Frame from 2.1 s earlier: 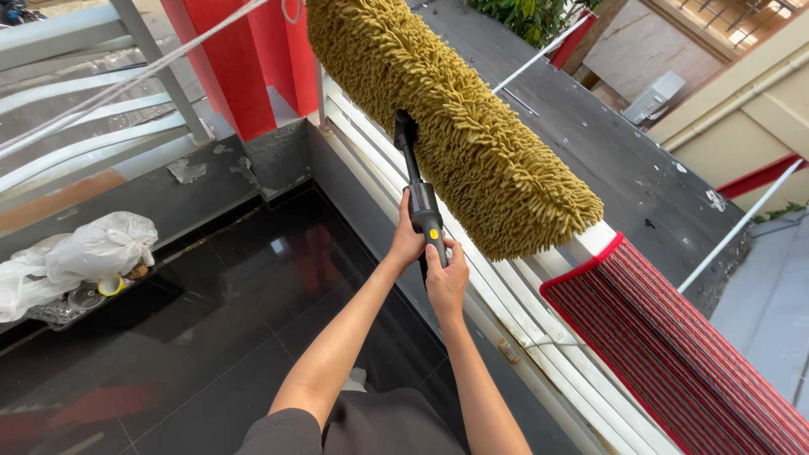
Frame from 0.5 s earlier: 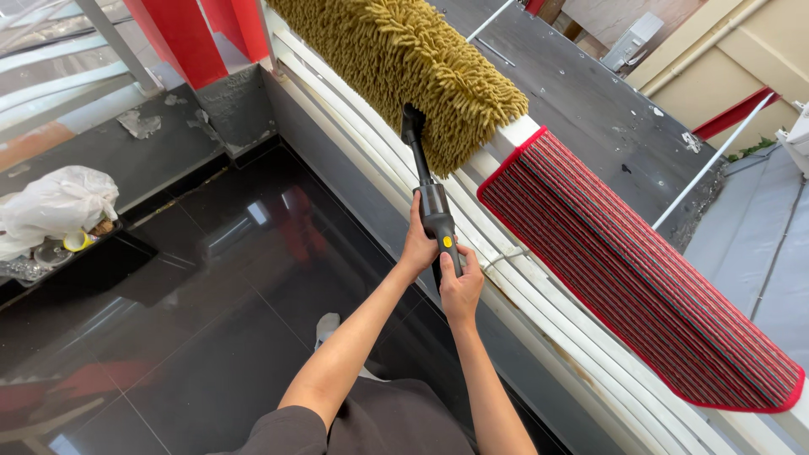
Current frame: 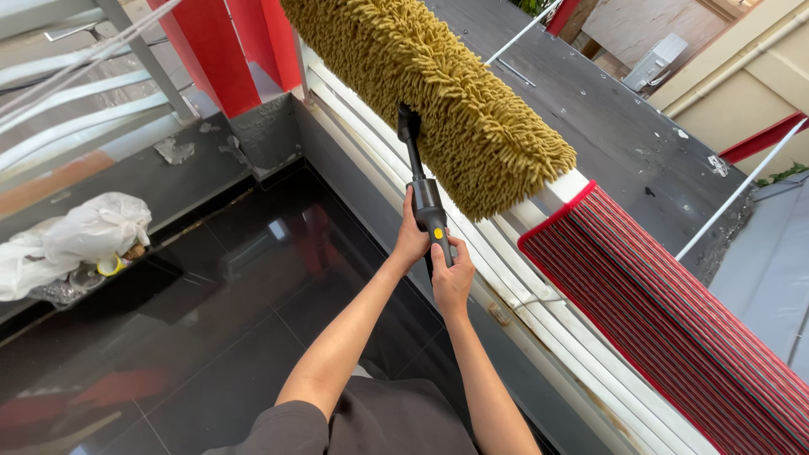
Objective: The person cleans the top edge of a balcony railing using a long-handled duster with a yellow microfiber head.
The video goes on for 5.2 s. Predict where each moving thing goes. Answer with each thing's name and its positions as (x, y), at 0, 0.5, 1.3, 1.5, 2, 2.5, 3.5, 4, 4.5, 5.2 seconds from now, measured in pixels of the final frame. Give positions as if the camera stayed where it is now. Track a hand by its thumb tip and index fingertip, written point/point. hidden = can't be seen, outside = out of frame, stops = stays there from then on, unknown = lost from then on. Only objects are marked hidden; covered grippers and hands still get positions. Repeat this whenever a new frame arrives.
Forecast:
black handheld vacuum cleaner: (426, 197) (406, 166) (451, 234) (460, 257) (481, 289) (456, 237) (413, 175) (452, 229) (488, 283) (460, 223)
left hand: (449, 231)/(407, 185) (428, 198)/(388, 157) (474, 267)/(430, 220) (483, 291)/(440, 240) (504, 323)/(458, 269) (480, 269)/(435, 219) (436, 211)/(395, 163) (478, 264)/(432, 213) (515, 321)/(466, 264) (487, 261)/(439, 208)
right hand: (437, 244)/(440, 242) (415, 206)/(420, 206) (464, 286)/(465, 281) (474, 311)/(476, 304) (496, 348)/(497, 338) (471, 289)/(473, 282) (422, 222)/(425, 220) (467, 285)/(467, 278) (504, 349)/(505, 336) (477, 283)/(478, 275)

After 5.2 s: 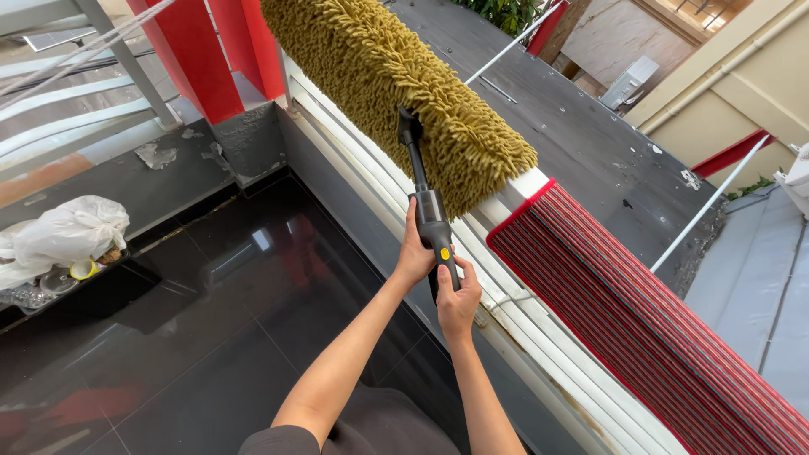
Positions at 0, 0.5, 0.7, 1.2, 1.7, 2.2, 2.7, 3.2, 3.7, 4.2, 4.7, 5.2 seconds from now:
black handheld vacuum cleaner: (430, 210) (394, 147) (384, 138) (401, 164) (438, 224) (450, 253) (434, 219) (396, 156) (375, 130) (409, 180) (434, 226) (416, 202)
left hand: (456, 247)/(411, 197) (417, 185)/(377, 136) (408, 175)/(368, 129) (426, 201)/(384, 152) (462, 261)/(419, 209) (476, 290)/(431, 237) (459, 254)/(418, 204) (417, 193)/(379, 146) (397, 167)/(359, 125) (432, 214)/(390, 169) (455, 261)/(416, 212) (438, 235)/(400, 191)
right hand: (443, 265)/(445, 259) (403, 195)/(408, 193) (393, 183)/(398, 182) (414, 213)/(418, 210) (452, 280)/(455, 273) (466, 314)/(467, 305) (446, 273)/(451, 266) (407, 202)/(411, 200) (383, 172)/(389, 172) (422, 225)/(425, 223) (445, 278)/(448, 274) (428, 246)/(433, 240)

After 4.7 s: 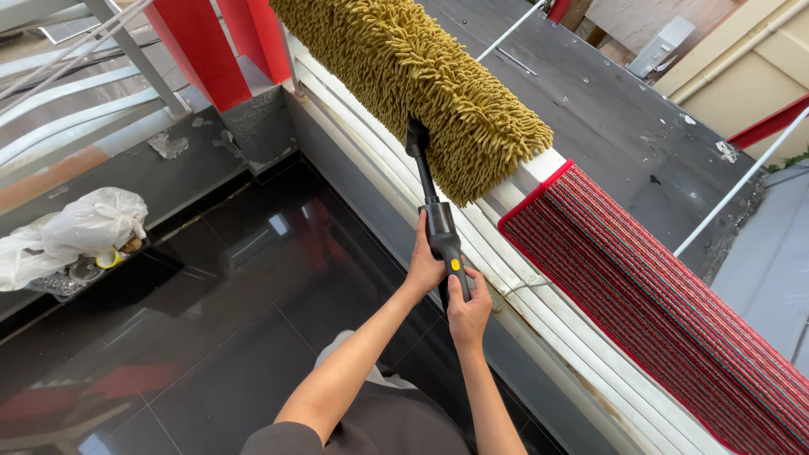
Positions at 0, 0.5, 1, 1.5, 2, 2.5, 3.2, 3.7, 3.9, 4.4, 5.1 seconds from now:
black handheld vacuum cleaner: (439, 221) (419, 196) (359, 130) (345, 119) (385, 156) (418, 202) (393, 169) (340, 110) (329, 99) (336, 108) (387, 162)
left hand: (463, 255)/(420, 207) (444, 230)/(402, 185) (385, 164)/(344, 123) (371, 152)/(333, 113) (410, 187)/(368, 147) (445, 234)/(401, 191) (420, 198)/(376, 160) (365, 141)/(326, 105) (356, 131)/(319, 98) (364, 144)/(325, 101) (413, 195)/(372, 151)
right hand: (453, 276)/(456, 271) (434, 243)/(438, 235) (370, 171)/(375, 169) (355, 158)/(363, 156) (397, 199)/(404, 195) (436, 250)/(441, 243) (409, 211)/(415, 205) (351, 149)/(359, 145) (338, 138)/(347, 134) (343, 146)/(351, 145) (399, 207)/(403, 203)

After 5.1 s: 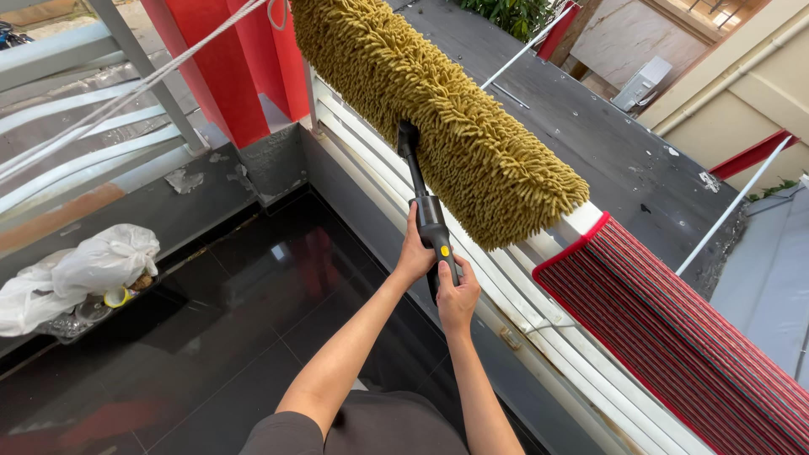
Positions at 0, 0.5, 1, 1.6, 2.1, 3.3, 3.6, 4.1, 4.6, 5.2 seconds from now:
black handheld vacuum cleaner: (429, 214) (444, 234) (414, 187) (375, 138) (379, 147) (442, 223) (419, 195) (370, 138) (345, 106) (369, 133)
left hand: (452, 246)/(410, 201) (466, 269)/(424, 220) (437, 221)/(398, 175) (399, 172)/(361, 129) (402, 180)/(364, 139) (463, 257)/(422, 205) (444, 230)/(401, 180) (395, 175)/(356, 128) (371, 143)/(336, 101) (393, 171)/(356, 126)
right hand: (444, 262)/(445, 255) (462, 287)/(462, 279) (430, 234)/(432, 229) (387, 178)/(391, 172) (390, 188)/(396, 185) (459, 280)/(464, 271) (436, 246)/(442, 239) (383, 182)/(389, 177) (355, 143)/(363, 141) (378, 176)/(385, 173)

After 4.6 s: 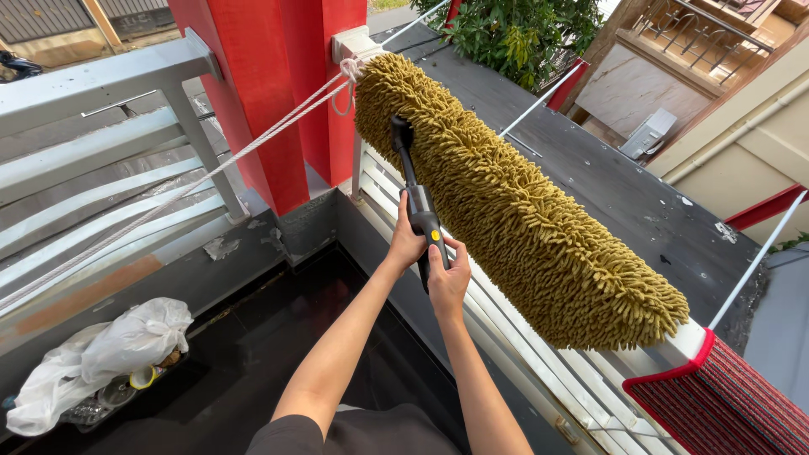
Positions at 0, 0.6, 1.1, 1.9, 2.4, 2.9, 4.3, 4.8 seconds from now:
black handheld vacuum cleaner: (417, 202) (443, 230) (483, 282) (488, 296) (438, 235) (414, 210) (493, 302) (470, 281)
left hand: (440, 235)/(401, 191) (463, 264)/(423, 217) (504, 318)/(461, 264) (506, 326)/(465, 274) (457, 269)/(419, 221) (433, 244)/(398, 198) (512, 335)/(470, 287) (489, 310)/(449, 265)
right hand: (434, 245)/(439, 240) (460, 280)/(464, 274) (505, 340)/(507, 330) (512, 354)/(513, 342) (454, 283)/(457, 276) (427, 253)/(431, 249) (520, 359)/(522, 348) (494, 328)/(495, 320)

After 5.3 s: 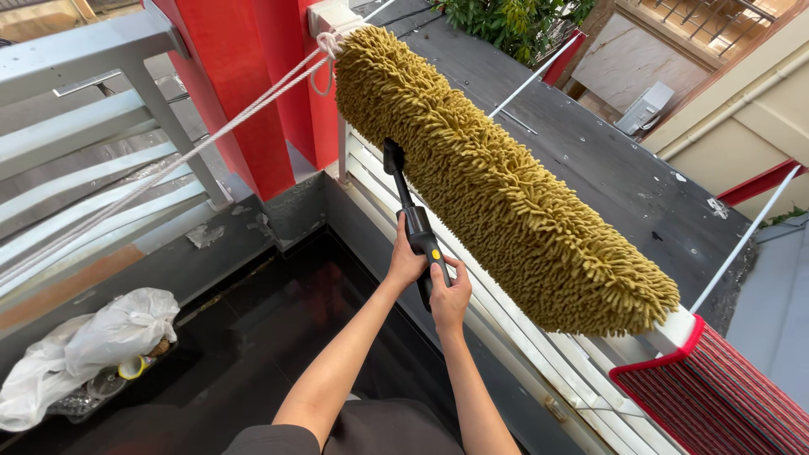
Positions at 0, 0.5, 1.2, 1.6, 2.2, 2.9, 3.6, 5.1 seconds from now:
black handheld vacuum cleaner: (416, 222) (416, 229) (465, 281) (492, 306) (466, 278) (399, 196) (421, 224) (418, 222)
left hand: (436, 252)/(399, 211) (435, 259)/(398, 217) (485, 312)/(443, 266) (511, 339)/(467, 290) (486, 313)/(443, 263) (420, 232)/(383, 183) (441, 261)/(403, 210) (437, 260)/(400, 206)
right hand: (435, 263)/(438, 258) (432, 269)/(437, 264) (489, 331)/(490, 322) (519, 364)/(519, 353) (491, 336)/(492, 326) (412, 243)/(416, 238) (436, 276)/(441, 268) (434, 275)/(437, 267)

